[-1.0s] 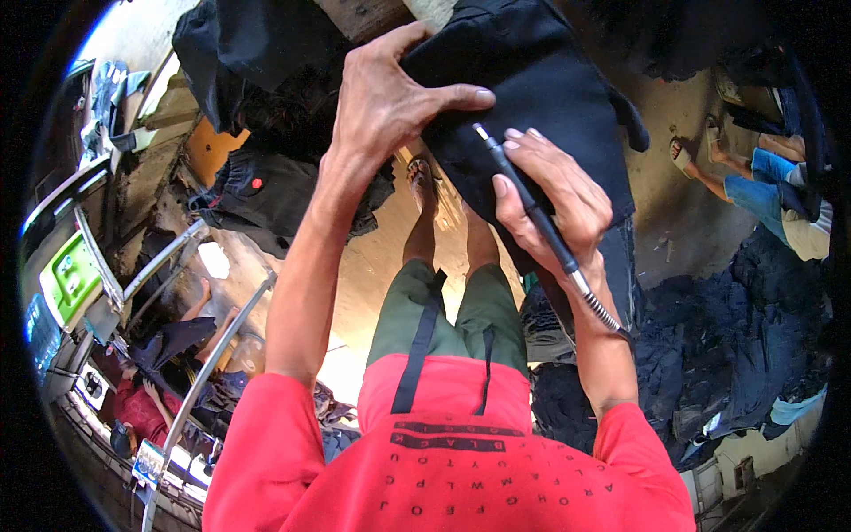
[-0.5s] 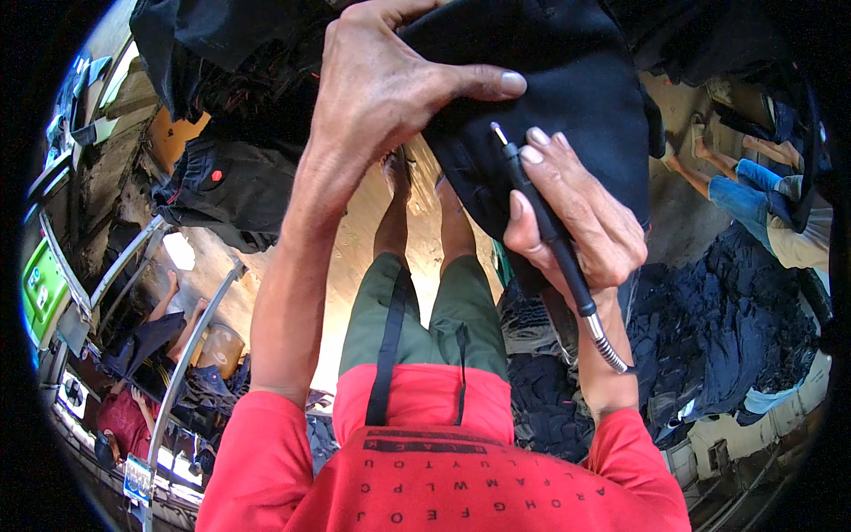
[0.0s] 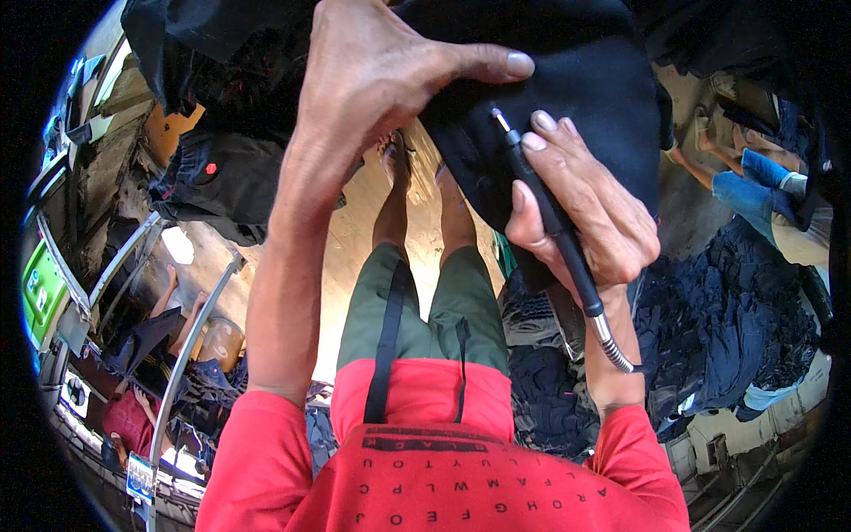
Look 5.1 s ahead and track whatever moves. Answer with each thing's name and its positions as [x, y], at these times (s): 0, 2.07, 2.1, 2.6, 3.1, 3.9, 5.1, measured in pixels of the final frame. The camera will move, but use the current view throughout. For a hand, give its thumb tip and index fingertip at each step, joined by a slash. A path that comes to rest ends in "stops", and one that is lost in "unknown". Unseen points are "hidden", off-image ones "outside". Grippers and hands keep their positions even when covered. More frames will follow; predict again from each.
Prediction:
black rotary grinder handpiece: [558, 229] [580, 254] [580, 254] [581, 250] [624, 249] [595, 221] [618, 239]
black denim shorts with red tag: [545, 100] [549, 135] [549, 136] [545, 119] [568, 86] [550, 75] [547, 87]
left hand: [536, 68]/[497, 17] [546, 86]/[515, 33] [548, 87]/[515, 34] [545, 71]/[509, 17] outside outside outside
right hand: [526, 171]/[534, 137] [552, 205]/[565, 174] [553, 206]/[566, 175] [558, 207]/[570, 176] [598, 209]/[617, 181] [559, 178]/[567, 144] [586, 196]/[602, 165]

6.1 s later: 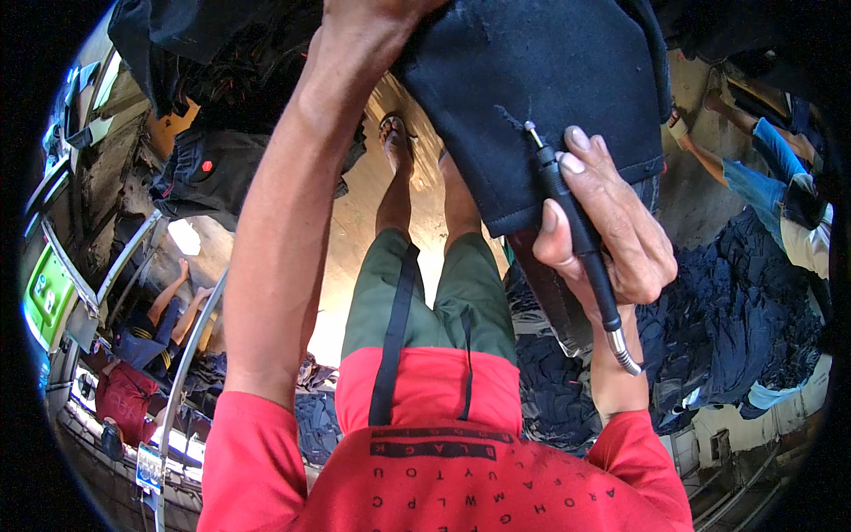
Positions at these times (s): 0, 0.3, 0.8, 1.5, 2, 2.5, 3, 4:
black rotary grinder handpiece: [581, 233] [578, 243] [575, 246] [664, 273] [580, 315] [561, 313] [565, 308] [601, 303]
black denim shorts with red tag: [528, 77] [524, 79] [526, 81] [562, 81] [553, 115] [548, 132] [548, 135] [539, 131]
left hand: outside outside outside [474, 55]/[276, 36] [511, 231]/[479, 185] [511, 231]/[479, 183] [508, 232]/[478, 182] [502, 232]/[476, 197]
right hand: [553, 190]/[569, 153] [551, 203]/[569, 164] [547, 205]/[561, 171] [656, 241]/[675, 199] [560, 279]/[581, 255] [542, 282]/[555, 259] [543, 275]/[562, 254] [587, 267]/[611, 241]

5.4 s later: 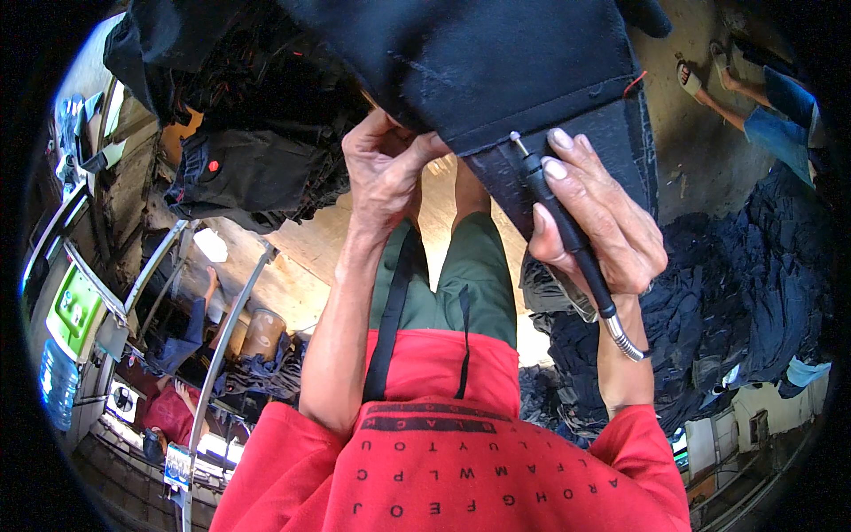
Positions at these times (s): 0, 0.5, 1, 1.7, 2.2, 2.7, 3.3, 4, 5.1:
black rotary grinder handpiece: [569, 231] [586, 227] [597, 222] [613, 218] [622, 213] [686, 239] [617, 112] [635, 412] [568, 428]
black denim shorts with red tag: [465, 47] [460, 42] [454, 41] [452, 41] [447, 39] [438, 8] outside [634, 277] [157, 31]
left hand: [445, 139]/[433, 117] [446, 140]/[431, 117] [446, 144]/[431, 119] [445, 143]/[431, 119] [444, 143]/[431, 118] [441, 147]/[429, 124] outside [612, 328]/[619, 305] unknown
right hand: [541, 194]/[552, 161] [553, 188]/[570, 152] [568, 182]/[590, 146] [588, 174]/[611, 140] [603, 165]/[627, 136] [703, 196]/[710, 158] [616, 57]/[635, 48] [656, 398]/[666, 397] [580, 402]/[597, 390]

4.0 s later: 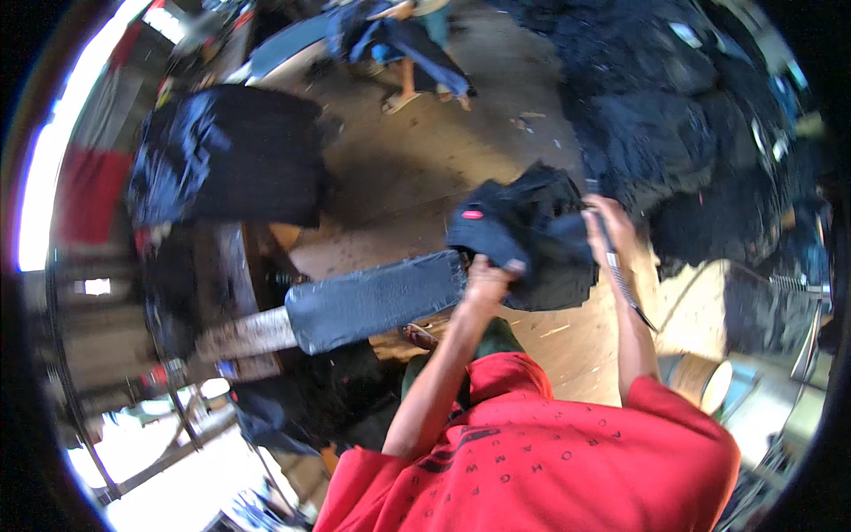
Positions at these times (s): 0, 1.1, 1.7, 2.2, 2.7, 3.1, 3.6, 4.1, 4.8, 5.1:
black rotary grinder handpiece: [605, 235] [497, 337] [532, 272] [554, 271] [472, 320] [382, 317] [392, 288] [369, 313] [363, 322] [363, 322]
black denim shorts with red tag: [505, 233] [274, 409] stops
black denim shorts with red tag: [545, 238] [545, 238] [545, 238] [545, 238] [475, 284] [383, 303] [411, 293] [422, 283] [427, 268] [428, 264]
left hand: [511, 268]/[501, 258] [246, 442]/[227, 449] [438, 358]/[438, 342] [512, 245]/[515, 208] [433, 254]/[445, 244] [296, 307]/[295, 290] [353, 321]/[333, 306] [349, 323]/[316, 305] stops
right hand: [589, 214]/[589, 200] [457, 329]/[457, 316] [510, 263]/[531, 244] [525, 265]/[543, 248] [451, 303]/[461, 288] [354, 319]/[355, 297] [368, 292]/[366, 281] [360, 314]/[349, 304] [357, 322]/[344, 313] [357, 321]/[344, 313]

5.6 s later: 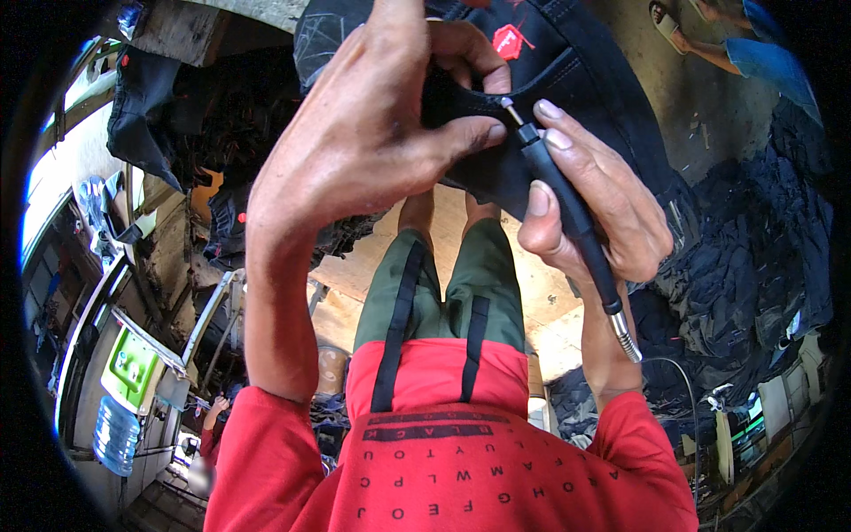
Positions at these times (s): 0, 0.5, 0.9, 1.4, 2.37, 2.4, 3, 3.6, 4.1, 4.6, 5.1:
black rotary grinder handpiece: [572, 213] [580, 212] [589, 209] [595, 205] [611, 204] [612, 204] [615, 198] [597, 206] [584, 210] [661, 213] [646, 121]
black denim shorts with red tag: [545, 113] [537, 115] [536, 112] [526, 117] [512, 134] [513, 135] [515, 128] [520, 124] [526, 121] [505, 107] [500, 66]
left hand: [495, 126]/[470, 13] [511, 126]/[460, 2] [518, 132]/outside [499, 133]/outside [505, 141]/outside [506, 140]/outside [512, 134]/outside [499, 135]/outside [498, 134]/outside [491, 150]/[380, 17] outside
right hand: [538, 166]/[554, 127] [548, 165]/[567, 124] [556, 165]/[578, 123] [565, 161]/[589, 119] [578, 162]/[608, 115] [578, 161]/[609, 114] [581, 154]/[607, 106] [566, 164]/[585, 120] [552, 175]/[566, 128] [625, 164]/[675, 143] [598, 53]/[641, 50]

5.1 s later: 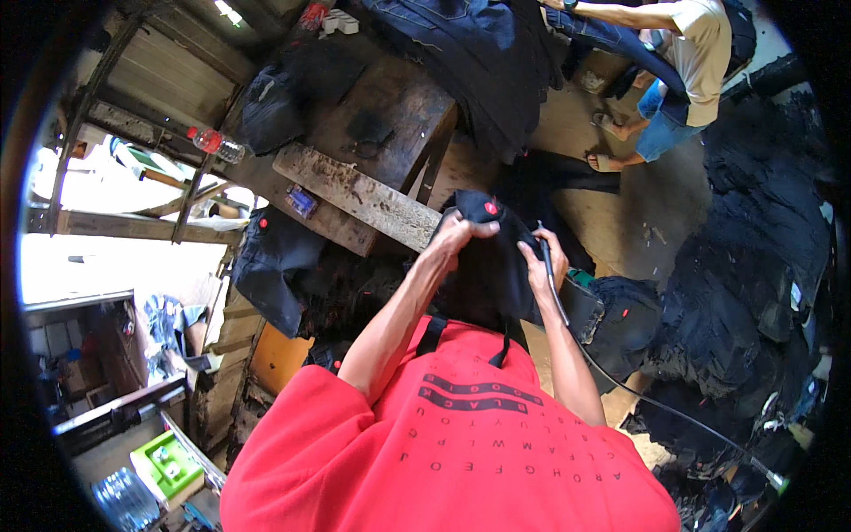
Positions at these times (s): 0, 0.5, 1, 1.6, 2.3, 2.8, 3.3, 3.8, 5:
black rotary grinder handpiece: [547, 259] [529, 240] [538, 246] [497, 248] [487, 247] [494, 251] [492, 244] [490, 242] [502, 251]
black denim shorts with red tag: [492, 259] [454, 243] [457, 249] [450, 244] [448, 244] [452, 245] stops
left hand: [495, 228]/[485, 214] [429, 224]/[406, 178] [472, 254]/[454, 214] [456, 217]/[409, 191] [450, 221]/[404, 194] stops
right hand: [521, 243]/[536, 233] [498, 229]/[513, 214] [502, 241]/[514, 227] [484, 242]/[481, 225] [477, 242]/[472, 228] [484, 249]/[479, 234] [481, 242]/[476, 227] [480, 238]/[475, 223] [493, 248]/[488, 232]

